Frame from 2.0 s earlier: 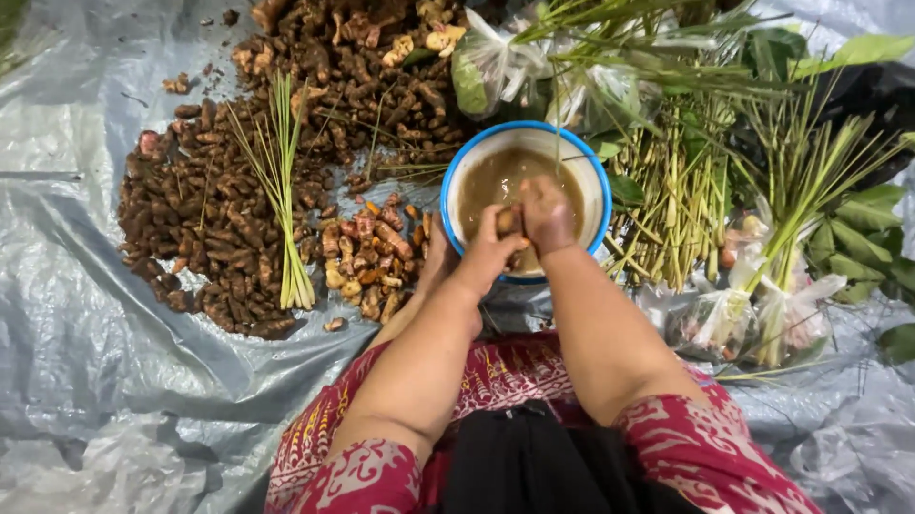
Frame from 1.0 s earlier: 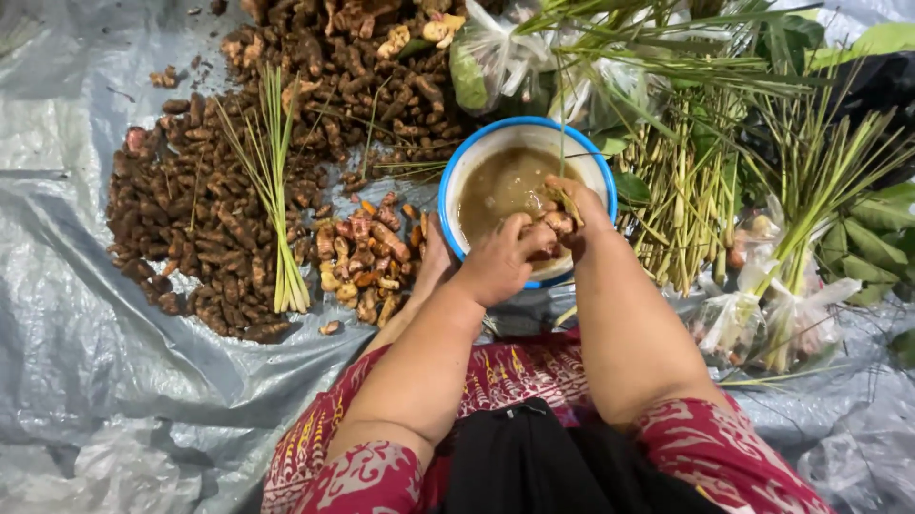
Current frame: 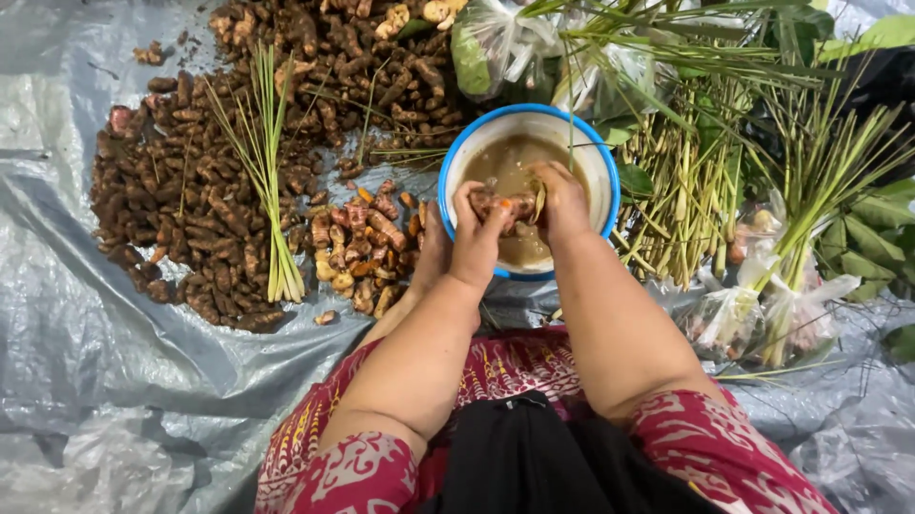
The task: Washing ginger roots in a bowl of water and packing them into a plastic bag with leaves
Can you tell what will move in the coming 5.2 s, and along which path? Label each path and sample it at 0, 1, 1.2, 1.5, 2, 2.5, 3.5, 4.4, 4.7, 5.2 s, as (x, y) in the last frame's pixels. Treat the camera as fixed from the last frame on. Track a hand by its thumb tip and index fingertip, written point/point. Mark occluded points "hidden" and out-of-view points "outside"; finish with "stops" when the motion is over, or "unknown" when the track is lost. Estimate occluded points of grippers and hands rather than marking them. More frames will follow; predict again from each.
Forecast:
knobby pinkish ginger root: (506, 207) (505, 211) (501, 214) (491, 205) (489, 199) (487, 201) (507, 218) (514, 229) (529, 224) (501, 247)
small yellowish scrubber: (539, 197) (527, 195) (535, 203) (521, 214) (513, 218) (516, 218) hidden (540, 180) (550, 181) hidden
left hand: (507, 204)/(481, 187) (518, 218)/(496, 192) (488, 193)/(472, 184) (469, 186)/(462, 189) (472, 188)/(458, 183) (474, 182)/(462, 180) (500, 205)/(508, 183) (527, 239)/(504, 199) (535, 243)/(524, 193) (526, 241)/(523, 220)
right hand: (534, 174)/(529, 174) (514, 194)/(511, 182) (530, 176)/(527, 174) (518, 184)/(510, 184) (492, 197)/(491, 189) (500, 193)/(503, 195) (513, 194)/(508, 197) (525, 168)/(524, 170) (554, 160)/(542, 171) (482, 206)/(474, 200)

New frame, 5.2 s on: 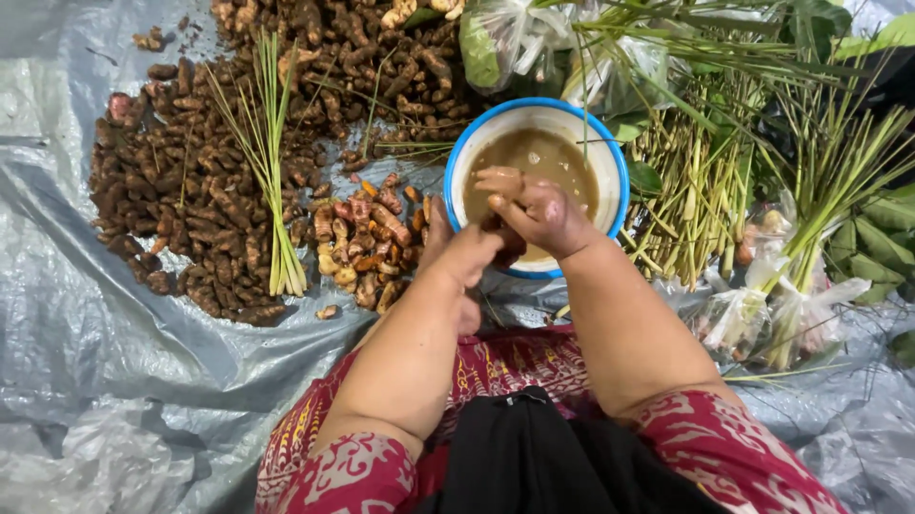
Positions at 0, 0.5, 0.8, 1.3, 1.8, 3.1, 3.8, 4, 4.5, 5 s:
knobby pinkish ginger root: (505, 238) (528, 213) (532, 216) (502, 230) (536, 217) (535, 206) (524, 205) (511, 190) (524, 196) (521, 175)
left hand: (530, 232)/(527, 211) (530, 244)/(523, 205) (532, 244)/(514, 218) (503, 234)/(498, 244) (528, 242)/(520, 226) (532, 205)/(527, 209) (523, 217)/(519, 219) (509, 198)/(510, 205) (513, 211)/(502, 194) (522, 198)/(502, 197)
right hand: (487, 195)/(479, 189) (530, 163)/(524, 167) (538, 166)/(531, 168) (495, 198)/(484, 189) (532, 167)/(520, 164) (551, 150)/(542, 154) (566, 142)/(565, 135) (565, 138)/(576, 126) (548, 172)/(551, 164) (565, 145)/(570, 141)

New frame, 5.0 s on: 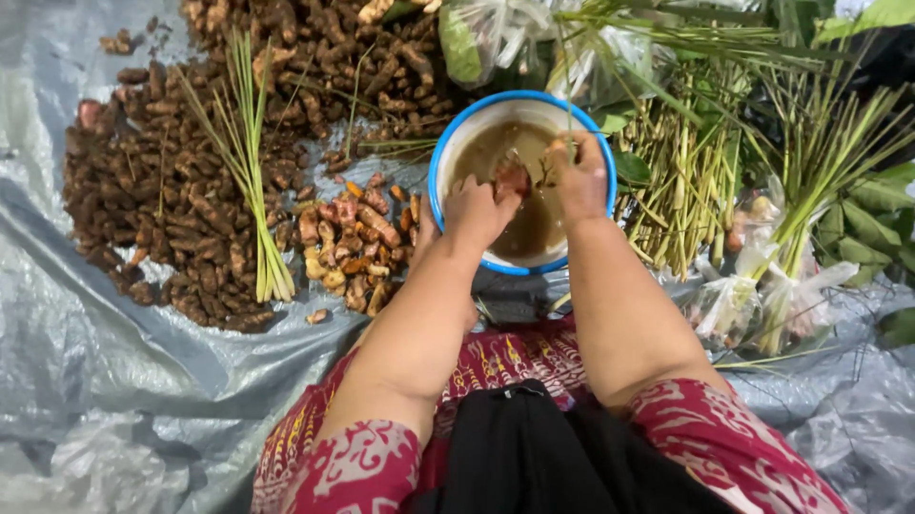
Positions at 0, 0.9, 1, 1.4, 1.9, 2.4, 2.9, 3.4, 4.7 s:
knobby pinkish ginger root: (510, 178) (509, 181) (511, 185) (527, 198) (535, 212) (541, 220) (544, 211) (529, 211) (372, 195)
small yellowish scrubber: (552, 166) (535, 163) (526, 168) (557, 156) (548, 180) (566, 182) (572, 177) (572, 172) (544, 161)
left hand: (513, 201)/(493, 200) (495, 177)/(499, 165) (502, 185)/(504, 164) (519, 215)/(505, 183) (539, 245)/(519, 234) (521, 254)/(515, 263) (539, 241)/(519, 217) (518, 242)/(534, 222) (398, 230)/(376, 209)
right hand: (554, 147)/(558, 143) (529, 152)/(528, 143) (522, 153)/(516, 142) (536, 153)/(539, 140) (549, 157)/(550, 149) (555, 146)/(545, 143) (571, 139)/(566, 139) (574, 132)/(571, 123) (539, 171)/(546, 148)

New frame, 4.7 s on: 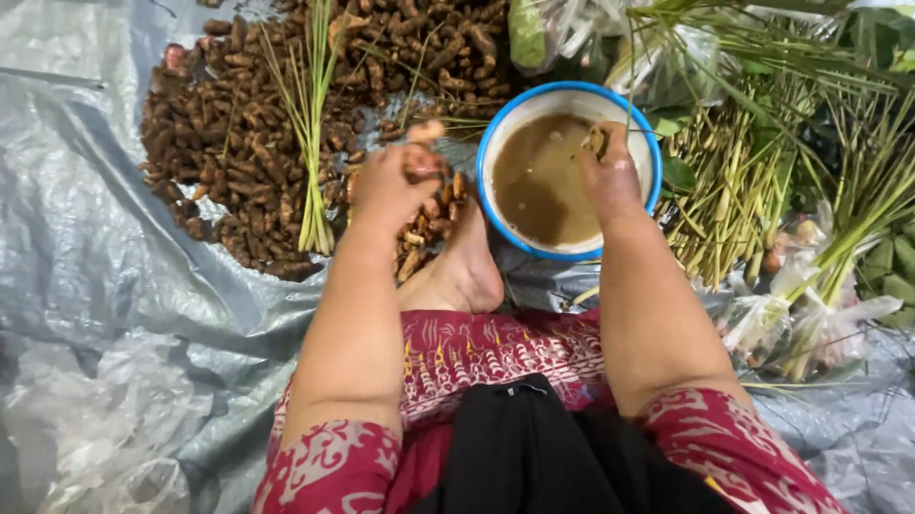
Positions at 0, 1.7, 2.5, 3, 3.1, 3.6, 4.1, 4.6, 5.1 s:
small yellowish scrubber: (593, 141) hidden (555, 222) stops
clear plastic bag: hidden hidden hidden hidden hidden hidden hidden (256, 385) (540, 286)
left hand: (441, 189)/(424, 166) (542, 210)/(544, 175) (480, 369)/(469, 321) (397, 473)/(403, 442) (386, 497)/(393, 463) outside/(270, 503) (212, 448)/(184, 439) (333, 460)/(335, 458) (488, 390)/(487, 367)
right hand: (586, 153)/(597, 130) (566, 186)/(565, 169) (585, 304)/(582, 294) (584, 392)/(574, 397) (572, 417)/(559, 427) outside (244, 508)/outside (333, 394)/(334, 348) (590, 276)/(583, 284)

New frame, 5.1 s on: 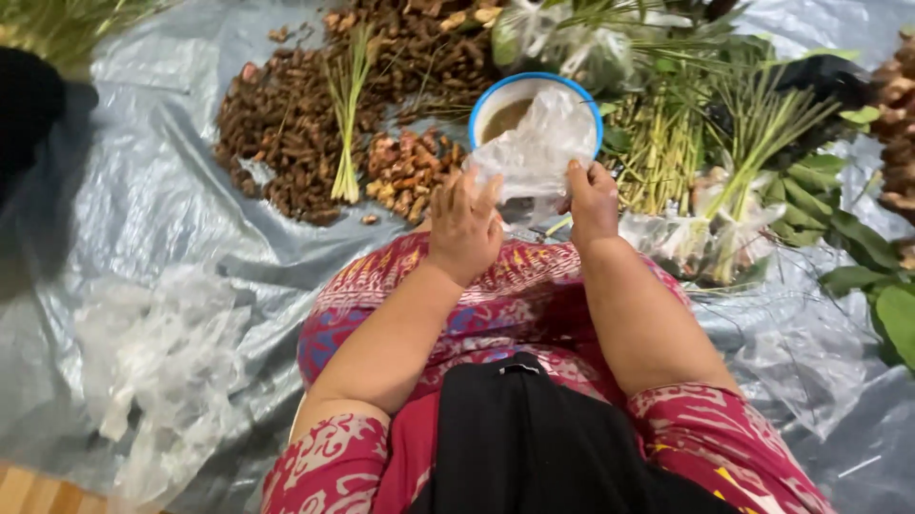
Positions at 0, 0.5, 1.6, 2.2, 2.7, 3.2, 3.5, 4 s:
clear plastic bag: (535, 150) (521, 179) (506, 202) (479, 171) (483, 187) stops
left hand: (499, 218)/(499, 182) (515, 186)/(509, 182) (455, 200)/(450, 198) (426, 184)/(422, 190) (433, 190)/(434, 195) (438, 187)/(449, 182) stops
right hand: (572, 161)/(568, 175) (564, 167)/(576, 145) (567, 180)/(564, 174) (675, 152)/(678, 146) (701, 166)/(699, 162) (706, 143)/(732, 130) (723, 148)/(727, 149) (729, 145)/(730, 138)

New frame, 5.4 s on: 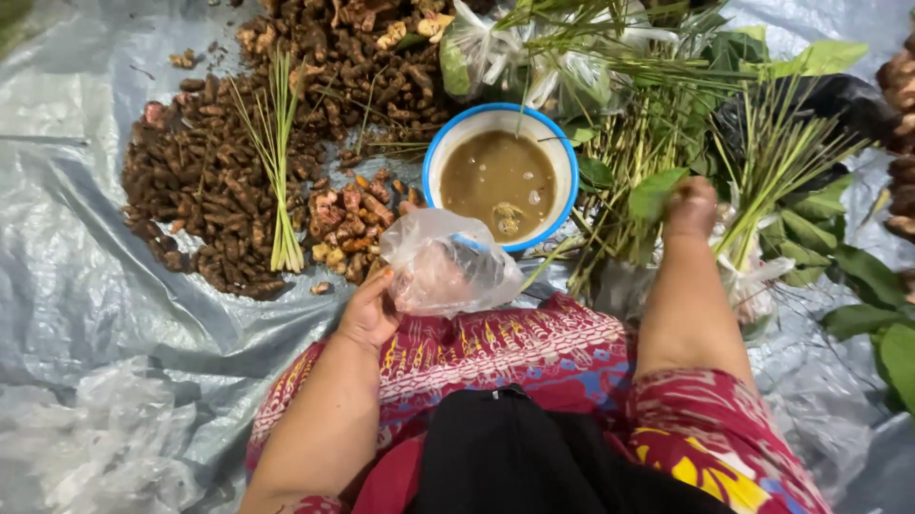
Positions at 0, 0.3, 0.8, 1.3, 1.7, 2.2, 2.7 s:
clear plastic bag: (448, 264) (452, 257) (448, 266) (427, 281) (425, 284) (395, 288) (286, 248)
sprig of dark green leaves: hidden (701, 272) (542, 277) (443, 299) (424, 300) (396, 285) (292, 245)
broad light green leaf: (656, 194) (658, 197) (650, 213) (639, 233) stops
left hand: (393, 273)/(396, 272) (398, 275)/(403, 257) (410, 294)/(407, 270) (413, 302)/(413, 271) (393, 294)/(390, 260) (339, 297)/(330, 272) (236, 287)/(228, 281)
right hand: (679, 190)/(676, 191) (719, 206)/(730, 199) (592, 301)/(600, 252) (438, 318)/(432, 305) (433, 336)/(401, 290) (543, 229)/(540, 225) (447, 251)/(443, 240)

